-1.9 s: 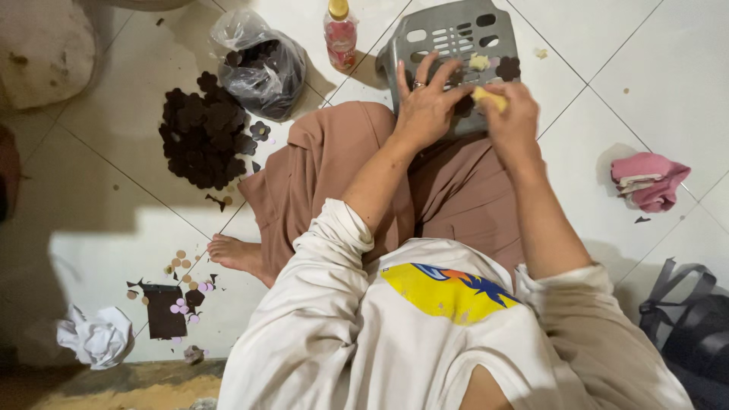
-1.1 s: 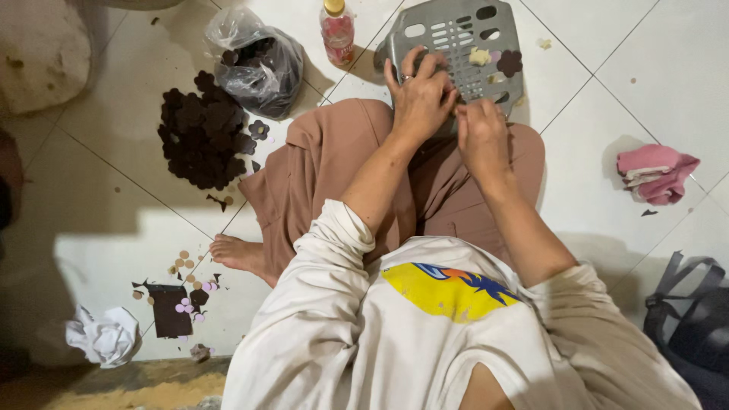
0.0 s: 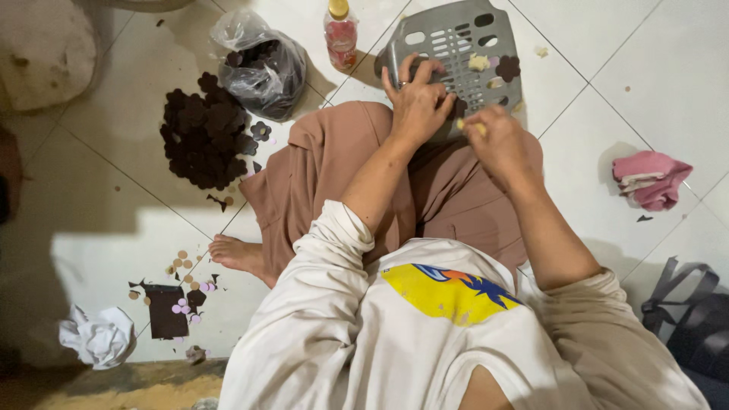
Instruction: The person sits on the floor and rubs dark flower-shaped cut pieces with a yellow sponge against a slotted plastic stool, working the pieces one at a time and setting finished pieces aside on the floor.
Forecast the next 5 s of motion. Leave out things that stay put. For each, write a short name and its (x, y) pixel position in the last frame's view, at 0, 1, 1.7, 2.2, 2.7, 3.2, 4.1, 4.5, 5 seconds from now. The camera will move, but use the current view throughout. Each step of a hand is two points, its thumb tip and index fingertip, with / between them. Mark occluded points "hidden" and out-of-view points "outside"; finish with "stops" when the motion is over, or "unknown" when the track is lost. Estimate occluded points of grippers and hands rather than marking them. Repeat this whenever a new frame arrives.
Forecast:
yellow sponge: (472, 126) (484, 108) (498, 113) (500, 111) (494, 125) (491, 122) (471, 128) (467, 132) (462, 129)
dark flower-shaped piece: (458, 107) (455, 111) (466, 118) (468, 118) (469, 122) (468, 122) (457, 115) (457, 116) (462, 110)
left hand: (452, 98)/(443, 103) (456, 125)/(451, 104) (452, 123)/(453, 108) (464, 132)/(464, 112) (466, 133)/(466, 114) (459, 124)/(466, 114) (450, 123)/(462, 109) (453, 121)/(464, 109) (453, 117)/(463, 105)
right hand: (469, 125)/(469, 121) (476, 109)/(479, 100) (493, 108)/(495, 103) (495, 107)/(499, 99) (488, 122)/(490, 116) (481, 126)/(485, 121) (469, 130)/(472, 126) (463, 125)/(467, 124) (457, 130)/(458, 127)

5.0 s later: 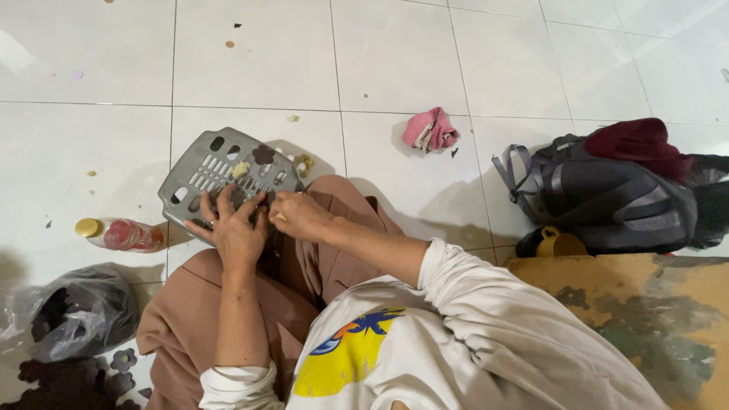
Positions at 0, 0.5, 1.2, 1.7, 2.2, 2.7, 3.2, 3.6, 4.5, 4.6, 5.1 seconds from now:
yellow sponge: (279, 215) (279, 217) hidden hidden hidden (277, 213) (276, 192) (260, 190) (277, 156) (280, 157) (296, 157)
dark flower-shaped piece: (265, 205) (265, 204) (262, 206) (261, 207) (258, 202) (260, 203) (258, 201) (259, 200) (243, 193) (192, 209) outside
left hand: (264, 214)/(263, 201) (263, 215)/(263, 202) (263, 212)/(261, 201) (260, 216)/(261, 199) (256, 212)/(252, 199) (257, 211)/(254, 199) (255, 208)/(249, 194) (255, 206)/(249, 193) (230, 209)/(229, 197) (180, 219)/(172, 209) outside
right hand: (276, 219)/(275, 217) (274, 218)/(275, 215) (268, 207)/(270, 204) (269, 210)/(266, 207) (264, 216)/(262, 209) (266, 214)/(265, 210) (268, 195)/(267, 192) (263, 189)/(260, 187) (276, 162)/(271, 155) (274, 161)/(272, 153) (292, 161)/(289, 152)

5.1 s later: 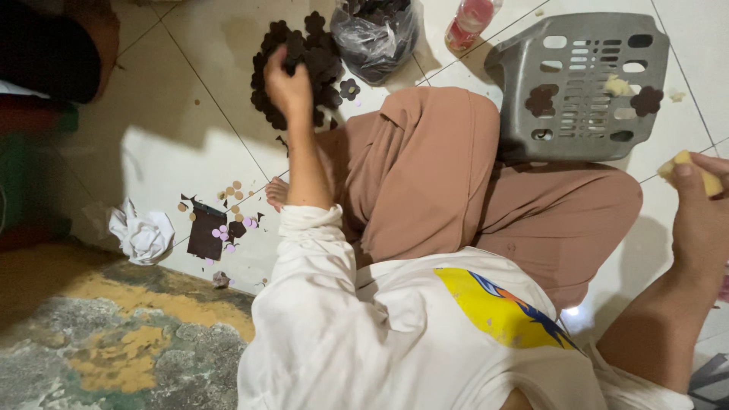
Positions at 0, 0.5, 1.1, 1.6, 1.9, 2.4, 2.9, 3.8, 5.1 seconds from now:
yellow sponge: (691, 173) (696, 187) (692, 182) (629, 150) (603, 148) (603, 146) (642, 164) hidden (604, 136)
dark flower-shaped piece: (647, 101) (644, 106) (643, 130) (587, 144) (584, 152) (585, 151) (584, 142) (587, 141) (587, 149)
left hand: (300, 59)/(281, 38) (636, 106)/(661, 75) (643, 112)/(670, 102) (582, 137)/(597, 123) (581, 138)/(600, 118) (578, 137)/(597, 120) (580, 139)/(593, 125) (582, 136)/(596, 124) (577, 152)/(612, 99)
right hand: (684, 172)/(693, 161) (686, 185)/(693, 179) (683, 174)/(692, 168) (617, 147)/(623, 139) (606, 155)/(608, 148) (609, 148)/(610, 144) (630, 158)/(634, 152) (588, 164)/(590, 160) (609, 141)/(610, 136)

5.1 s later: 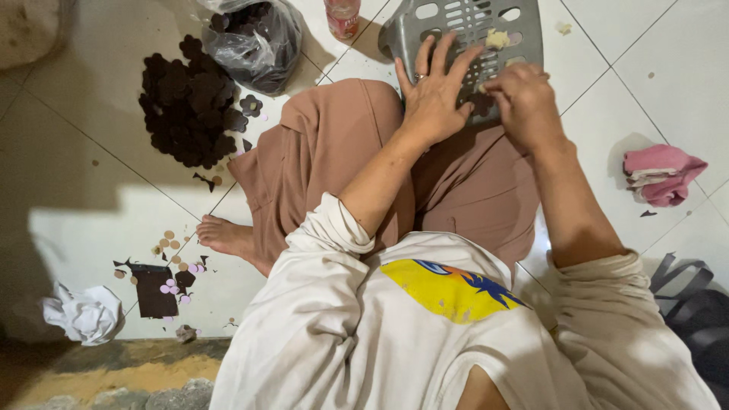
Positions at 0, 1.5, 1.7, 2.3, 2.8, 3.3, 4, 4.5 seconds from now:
yellow sponge: (484, 89) (511, 101) (486, 90) (484, 109) (505, 131) (526, 103) (482, 107) (477, 97)
left hand: (469, 110)/(479, 50) (465, 115)/(472, 105) (468, 110)/(472, 103) (468, 111)/(472, 105) (472, 123)/(471, 103) (482, 100)/(475, 102) (467, 97)/(464, 95) (468, 96)/(464, 94)
right hand: (490, 92)/(489, 87) (504, 95)/(506, 92) (488, 94)/(491, 88) (481, 120)/(487, 110) (506, 123)/(507, 118) (531, 98)/(532, 89) (486, 116)/(487, 111) (483, 99)/(485, 95)

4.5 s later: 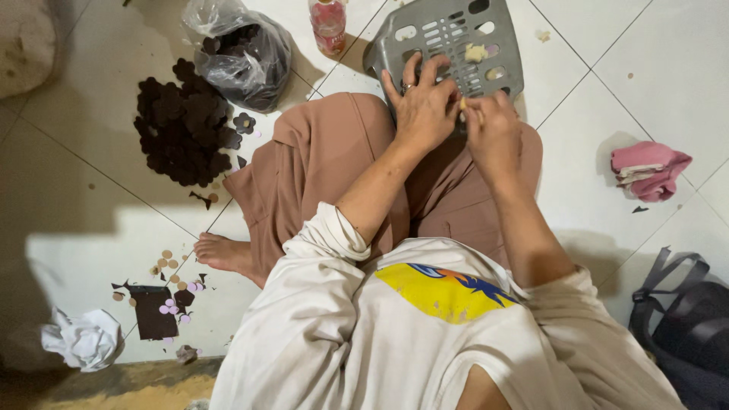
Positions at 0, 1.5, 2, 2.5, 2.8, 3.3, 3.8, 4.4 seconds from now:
yellow sponge: (465, 105) (517, 125) (494, 117) (472, 110) (474, 117) (487, 142) (506, 107) (487, 112)
dark flower-shaped piece: (459, 114) (466, 114) (462, 107) (463, 116) (464, 117) (470, 116) (466, 112) (474, 113)
left hand: (456, 104)/(452, 103) (462, 131)/(463, 106) (459, 104)/(463, 97) (460, 109)/(461, 110) (459, 108)/(461, 110) (460, 108)/(463, 106) (467, 125)/(464, 103) (471, 110)/(473, 103)
right hand: (471, 107)/(472, 103) (517, 118)/(517, 112) (469, 109)/(472, 97) (472, 119)/(476, 113) (474, 123)/(479, 120) (489, 136)/(490, 135) (505, 100)/(507, 96) (485, 111)/(489, 108)

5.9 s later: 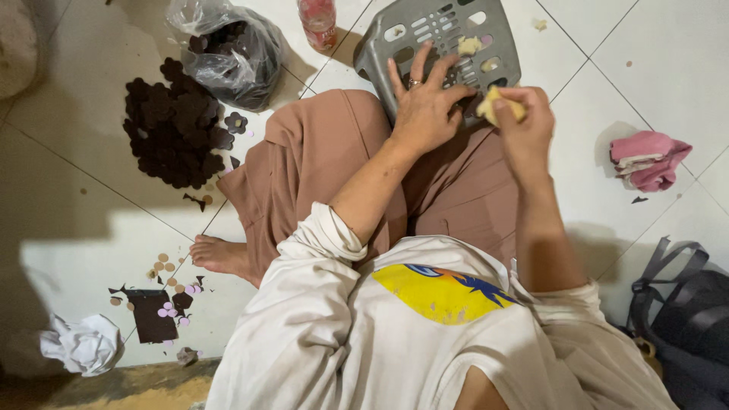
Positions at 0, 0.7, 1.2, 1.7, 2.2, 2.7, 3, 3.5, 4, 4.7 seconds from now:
yellow sponge: (499, 107) (474, 124) (474, 136) (501, 122) (475, 123) (496, 135) (500, 109) (473, 130) (469, 116) (479, 112)
right hand: (498, 105)/(503, 97) (470, 122)/(475, 121) (468, 130)/(473, 125) (495, 116)/(499, 110) (472, 121)/(479, 119) (501, 123)/(498, 121) (492, 109)/(500, 96) (470, 131)/(475, 128) (467, 120)/(470, 115) (479, 114)/(481, 108)

